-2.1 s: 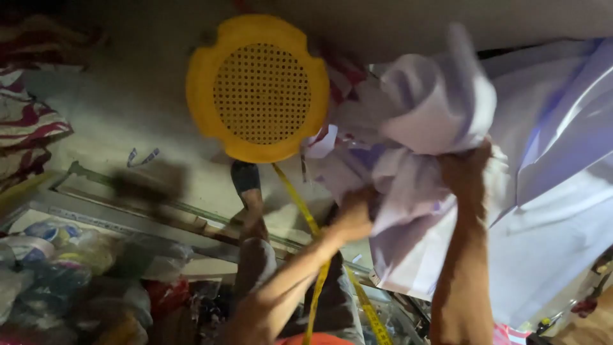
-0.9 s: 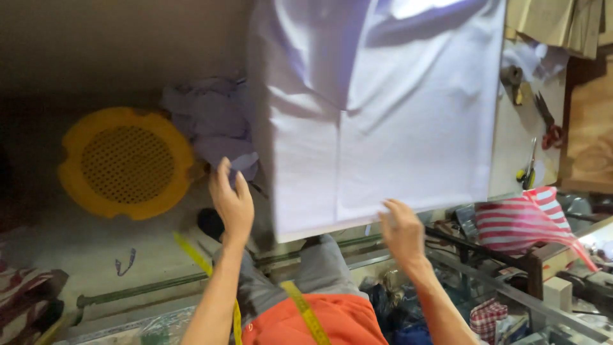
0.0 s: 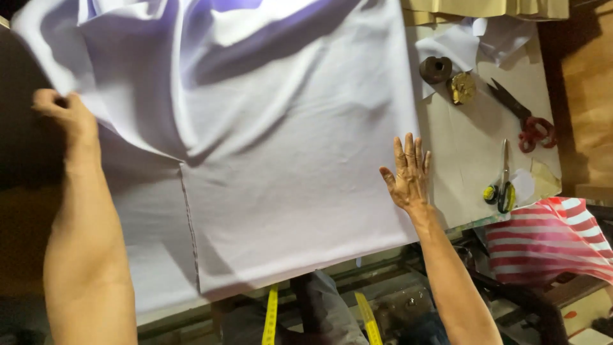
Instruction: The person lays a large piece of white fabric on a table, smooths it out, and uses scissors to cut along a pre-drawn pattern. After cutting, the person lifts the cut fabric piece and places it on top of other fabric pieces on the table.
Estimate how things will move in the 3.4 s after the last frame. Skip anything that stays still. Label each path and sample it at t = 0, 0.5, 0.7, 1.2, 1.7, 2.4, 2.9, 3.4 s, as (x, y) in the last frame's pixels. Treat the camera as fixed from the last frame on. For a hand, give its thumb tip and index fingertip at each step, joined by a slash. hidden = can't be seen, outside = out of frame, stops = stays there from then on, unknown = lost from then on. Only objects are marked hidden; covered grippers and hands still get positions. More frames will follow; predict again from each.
large white fabric sheet: (268, 139) (269, 120) (270, 119) (266, 130) (279, 150) (291, 176) (278, 136) (278, 120)
left hand: (68, 98)/(62, 98) (64, 116)/(53, 111) (121, 54)/(70, 40) (44, 51)/(50, 60) (195, 240)/(177, 242) (206, 267)/(200, 279) (206, 267)/(191, 267) (208, 274)/(198, 273)
right hand: (381, 170)/(397, 139) (378, 170)/(396, 140) (373, 170)/(390, 141) (361, 133)/(374, 101) (394, 212)/(407, 189) (406, 213)/(417, 209) (405, 212)/(416, 211) (408, 208)/(415, 207)

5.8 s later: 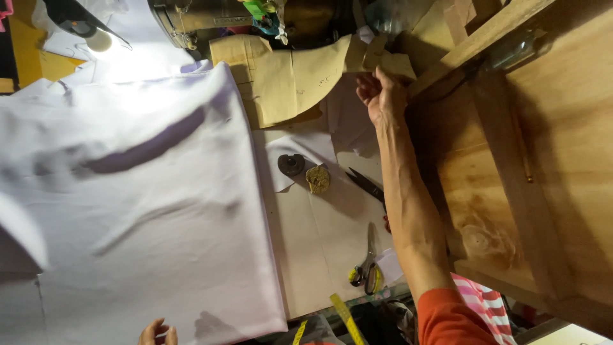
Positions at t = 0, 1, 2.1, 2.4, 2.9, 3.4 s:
cut white garment panel: (354, 120) (354, 120) (360, 75) (369, 47) (380, 64) (353, 105)
folded brown paper pattern: (302, 77) (300, 135) (235, 84) (230, 85) stops
left hand: (171, 328)/(162, 320) (268, 163)/(259, 165) (237, 146)/(204, 131) (281, 177)/(272, 161) (339, 196)/(344, 190) (320, 228)/(323, 224)
right hand: (378, 69)/(371, 69) (281, 173)/(281, 179) (366, 112)/(362, 104) (400, 39)/(398, 37) outside/(464, 5) (392, 5)/(381, 34)

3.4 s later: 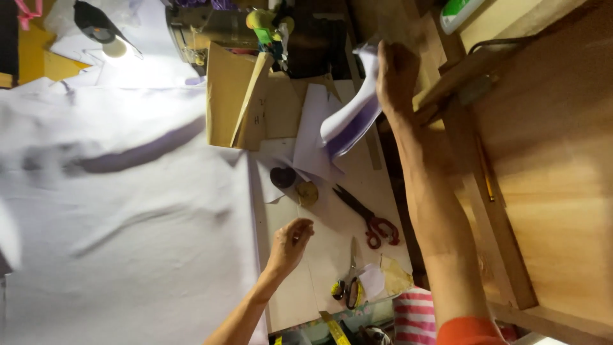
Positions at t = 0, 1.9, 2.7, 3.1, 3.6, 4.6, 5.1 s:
cut white garment panel: (350, 115) outside (120, 294) (126, 304) (129, 304) (122, 320) (108, 321)
left hand: (311, 228)/(314, 225) (56, 291)/(78, 266) (49, 321)/(53, 327) outside outside outside outside
right hand: (385, 37)/(375, 60) (173, 274)/(209, 256) (266, 293)/(271, 293) (271, 303)/(276, 299) (261, 315)/(267, 316) (275, 316)/(281, 317) (269, 318)/(276, 318)

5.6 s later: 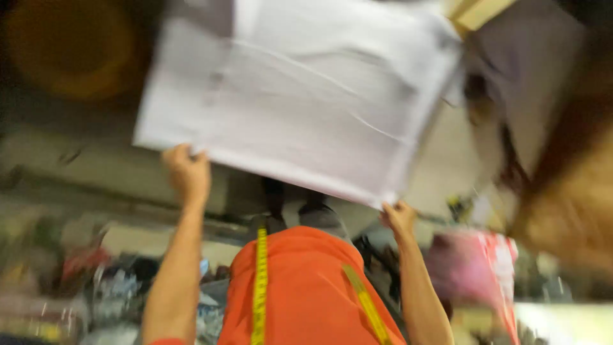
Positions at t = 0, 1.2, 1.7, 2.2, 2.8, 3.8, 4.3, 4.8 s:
large white fabric sheet: (335, 38) (335, 38) (327, 11) outside outside (330, 14) (323, 14) (302, 1)
cut white garment panel: (306, 125) (311, 137) (311, 132) (287, 121) (279, 119) (260, 119) (244, 108) (235, 116)
left hand: (200, 155)/(190, 149) (202, 141)/(200, 140) (214, 38)/(210, 51) outside outside outside outside outside
right hand: (383, 203)/(387, 205) (230, 158)/(206, 168) (224, 138)/(217, 147) (205, 139)/(196, 146) (197, 138)/(193, 148) (175, 130)/(174, 135) (158, 127)/(154, 135) (203, 158)/(205, 161)

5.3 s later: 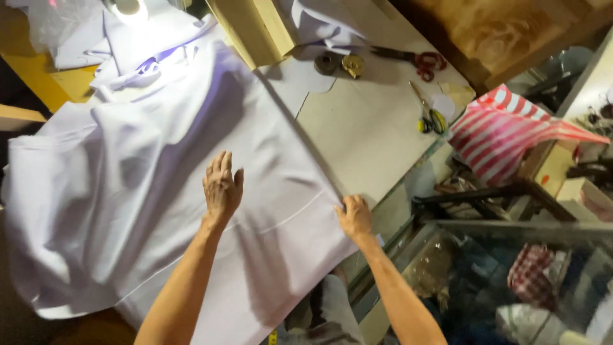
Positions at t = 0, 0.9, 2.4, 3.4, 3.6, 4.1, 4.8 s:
large white fabric sheet: (168, 177) (187, 138) (207, 183) stops
cut white garment panel: (254, 278) (278, 227) (278, 227) (255, 240) (255, 235) (251, 231) (247, 253)
left hand: (241, 171)/(228, 152) (231, 101)/(207, 88) (231, 321)/(206, 326) (220, 331)/outside (209, 327)/(197, 324) (187, 320)/(179, 314) outside
right hand: (336, 207)/(345, 204) (315, 111)/(317, 103) (333, 195)/(322, 168) (372, 232)/(358, 221) (373, 229)/(361, 219) (370, 224)/(356, 213) (379, 215)/(370, 197)

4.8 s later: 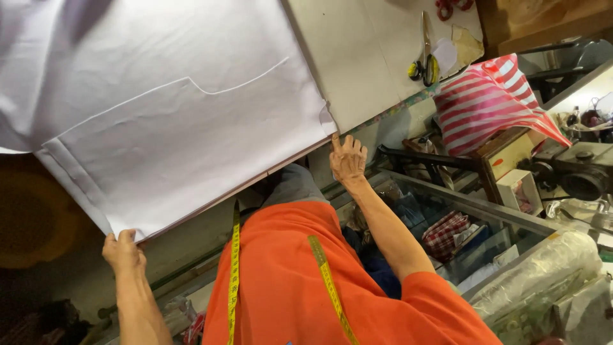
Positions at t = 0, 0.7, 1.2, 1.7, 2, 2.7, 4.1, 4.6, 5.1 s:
cut white garment panel: (192, 149) (191, 152) (195, 147) (193, 150) (200, 147) (203, 141) (209, 133) stops
left hand: (130, 231)/(122, 233) (125, 232)/(118, 234) (129, 228)/(124, 227) (128, 230)/(127, 246) (128, 233)/(131, 238) (134, 235)/(134, 240) (130, 239)/(137, 241) (137, 240)/(138, 241) (143, 241)/(146, 243)
right hand: (337, 150)/(335, 129) (335, 150)/(335, 136) (343, 148)/(344, 132) (308, 141)/(317, 110) (324, 123)/(328, 110) (331, 121)/(344, 132) (320, 132)/(327, 129) stops

